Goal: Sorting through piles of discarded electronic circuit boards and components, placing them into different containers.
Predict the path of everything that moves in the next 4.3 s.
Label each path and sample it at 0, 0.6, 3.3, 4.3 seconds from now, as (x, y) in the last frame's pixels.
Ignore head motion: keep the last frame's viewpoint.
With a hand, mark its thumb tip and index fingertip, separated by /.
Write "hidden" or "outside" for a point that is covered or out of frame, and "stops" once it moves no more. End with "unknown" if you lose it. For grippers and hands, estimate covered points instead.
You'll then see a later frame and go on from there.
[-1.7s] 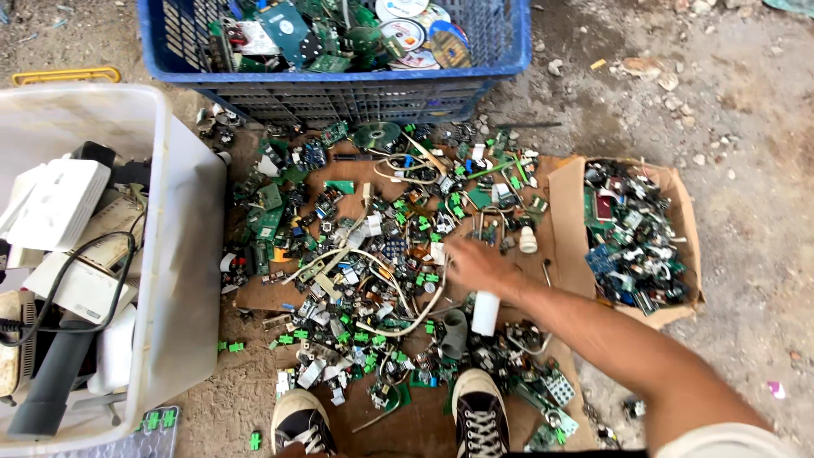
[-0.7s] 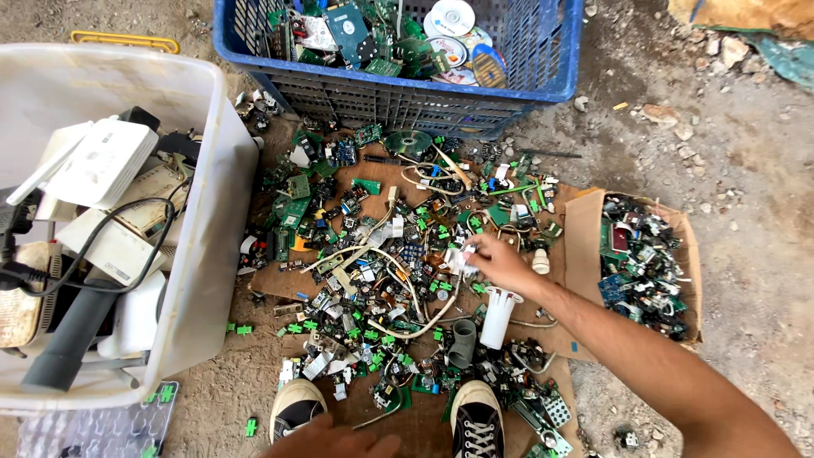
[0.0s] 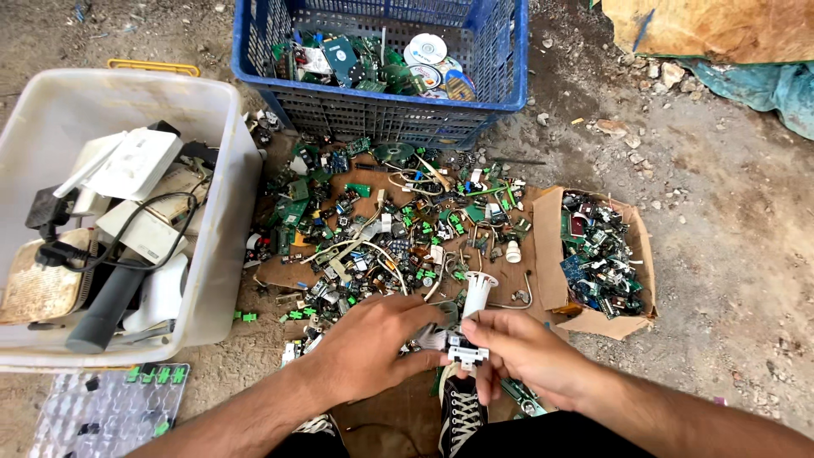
small circuit board with white connector: (463, 351) (442, 333) hidden hidden
left hand: (446, 361)/(442, 328) (433, 345)/(427, 362) (460, 345)/(453, 347) (406, 402)/(400, 377)
right hand: (460, 329)/(461, 348) (449, 362)/(438, 363) outside (492, 301)/(494, 307)

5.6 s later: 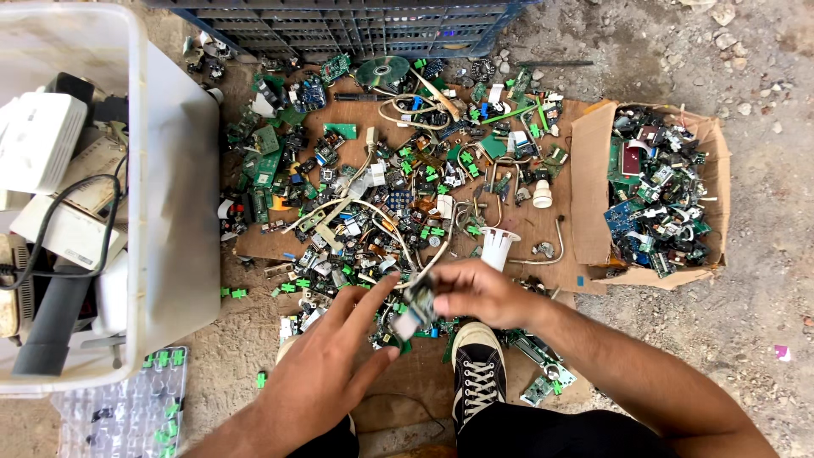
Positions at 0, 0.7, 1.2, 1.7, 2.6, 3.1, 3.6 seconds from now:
small circuit board with white ribbon cable: (415, 309) (425, 327) (691, 174) (719, 174) hidden hidden hidden
small dark board with metal socket: hidden hidden hidden hidden hidden (464, 183) (426, 281)
left hand: (397, 350)/(395, 274) (411, 365)/(405, 316) unknown
right hand: (436, 310)/(418, 304) (450, 339)/(430, 317) (685, 175)/(679, 180) (711, 197)/(720, 187) (468, 196)/(453, 179) (457, 195)/(464, 175) (430, 267)/(399, 268)

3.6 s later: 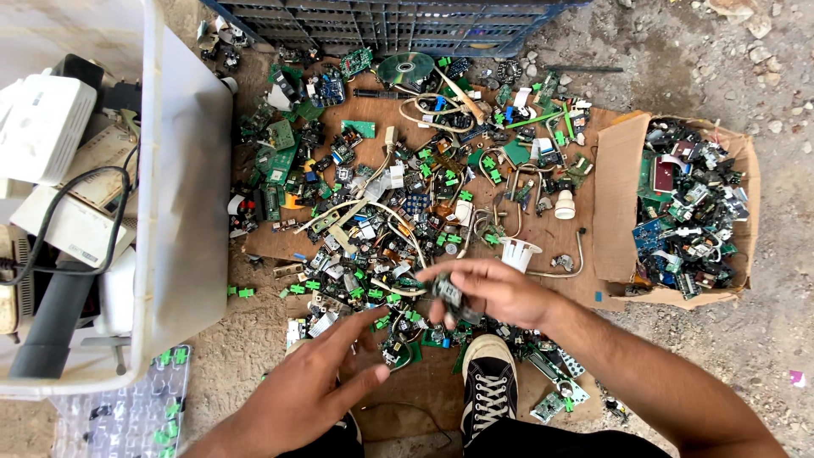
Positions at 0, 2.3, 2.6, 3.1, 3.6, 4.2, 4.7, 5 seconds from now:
small green board with yellow and black parts: hidden hidden hidden hidden hidden (546, 329) (519, 325) (474, 341)
left hand: (385, 369)/(388, 314) (339, 380)/(344, 349) (385, 377)/(389, 349) (370, 385)/(382, 358) (360, 389)/(373, 359) (380, 384)/(389, 356) (430, 385)/(436, 353) (458, 397)/(464, 333)
right hand: (454, 281)/(420, 280) (730, 221)/(755, 211) (681, 217)/(687, 215) (546, 319)/(572, 324) (548, 360)/(556, 332) (552, 331)/(551, 328) (521, 310)/(542, 334) (481, 332)/(472, 319)

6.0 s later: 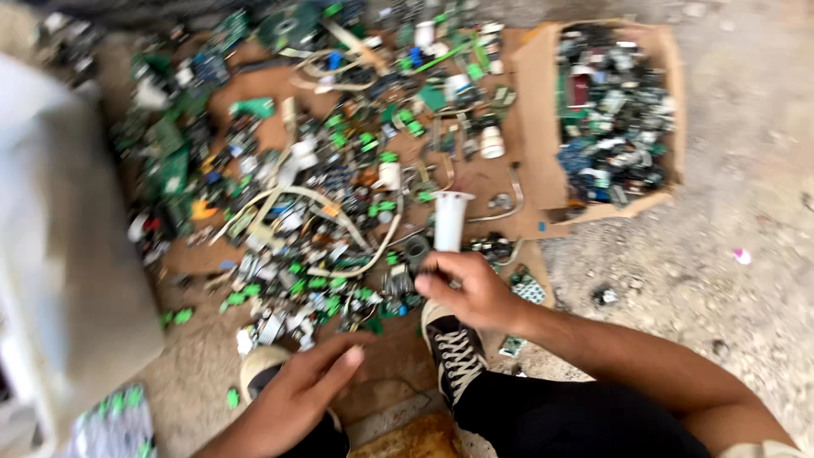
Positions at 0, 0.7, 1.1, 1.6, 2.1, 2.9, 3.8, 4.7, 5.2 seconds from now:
long dark green circuit board: (503, 304) (503, 304) (503, 304) (495, 300) (460, 306) (398, 316) outside hidden hidden
left hand: (354, 349)/(372, 355) (348, 331)/(367, 313) (386, 349)/(403, 330) (385, 351)/(402, 340) (402, 355)/(387, 295) (360, 333)/(355, 335) outside (294, 367)/(304, 357) (261, 381)/(276, 368)
right hand: (420, 281)/(422, 284) (649, 106)/(635, 115) (551, 219)/(548, 218) (508, 320)/(511, 305) (478, 329)/(494, 311) (441, 243)/(415, 261) (396, 239)/(380, 243) (363, 312)/(362, 309) (202, 174)/(168, 174)

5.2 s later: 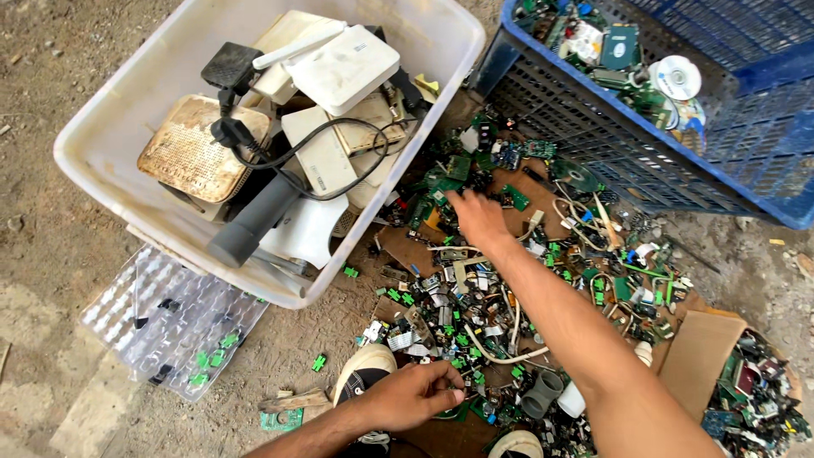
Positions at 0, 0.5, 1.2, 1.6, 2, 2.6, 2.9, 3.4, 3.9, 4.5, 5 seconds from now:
bright green rectangular board with white label: (444, 190) (443, 198) (509, 295) (511, 337) (506, 375) (497, 369) (508, 356) (590, 180) (650, 64) hidden hidden
left hand: (461, 395)/(460, 392) (456, 397)/(457, 393) (469, 407)/(470, 397) (476, 406)/(477, 393) (487, 402)/(490, 357) (485, 378)/(481, 384) (478, 354)/(475, 363) (563, 182)/(559, 184) (617, 95)/(573, 89) (471, 383)/(468, 381) (433, 373)/(427, 363)
right hand: (471, 215)/(448, 194) (467, 212)/(447, 197) (540, 321)/(512, 304) (522, 343)/(518, 322) (540, 387)/(536, 355) (548, 376)/(547, 389) (556, 362)/(552, 373) (542, 348)/(523, 338) (552, 340)/(533, 334) (504, 368)/(488, 364) (462, 268)/(464, 265)

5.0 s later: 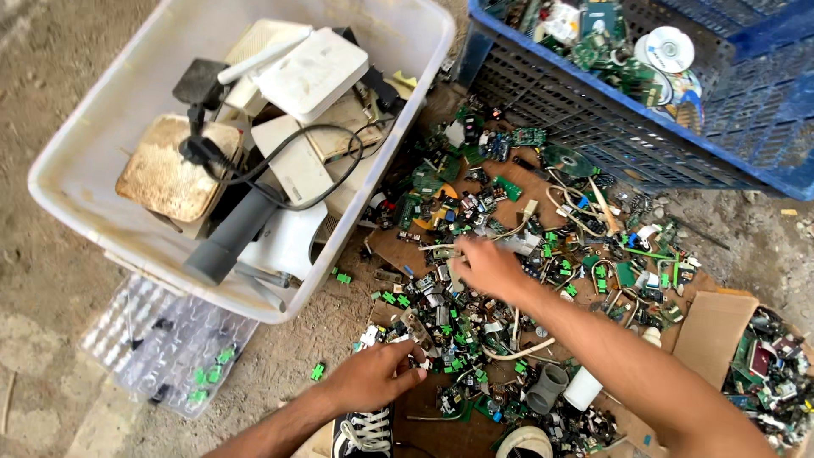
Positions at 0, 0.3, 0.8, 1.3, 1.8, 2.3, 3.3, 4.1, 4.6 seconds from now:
round green board with digit display: hidden hidden (451, 204) (478, 324) (499, 358) (489, 344) (775, 372) outside outside
left hand: (424, 372)/(419, 363) (413, 361)/(409, 354) (418, 365)/(412, 358) (454, 347)/(442, 309) (493, 369)/(475, 371) (487, 355)/(486, 346) (468, 367)/(463, 345) (459, 371)/(459, 355) (482, 397)/(482, 387)
right hand: (453, 263)/(455, 259) (443, 185)/(419, 162) (453, 228)/(453, 185) (497, 311)/(473, 330) (529, 352)/(522, 377) (503, 362)/(500, 365) (780, 388)/(769, 386) outside (604, 373)/(601, 369)

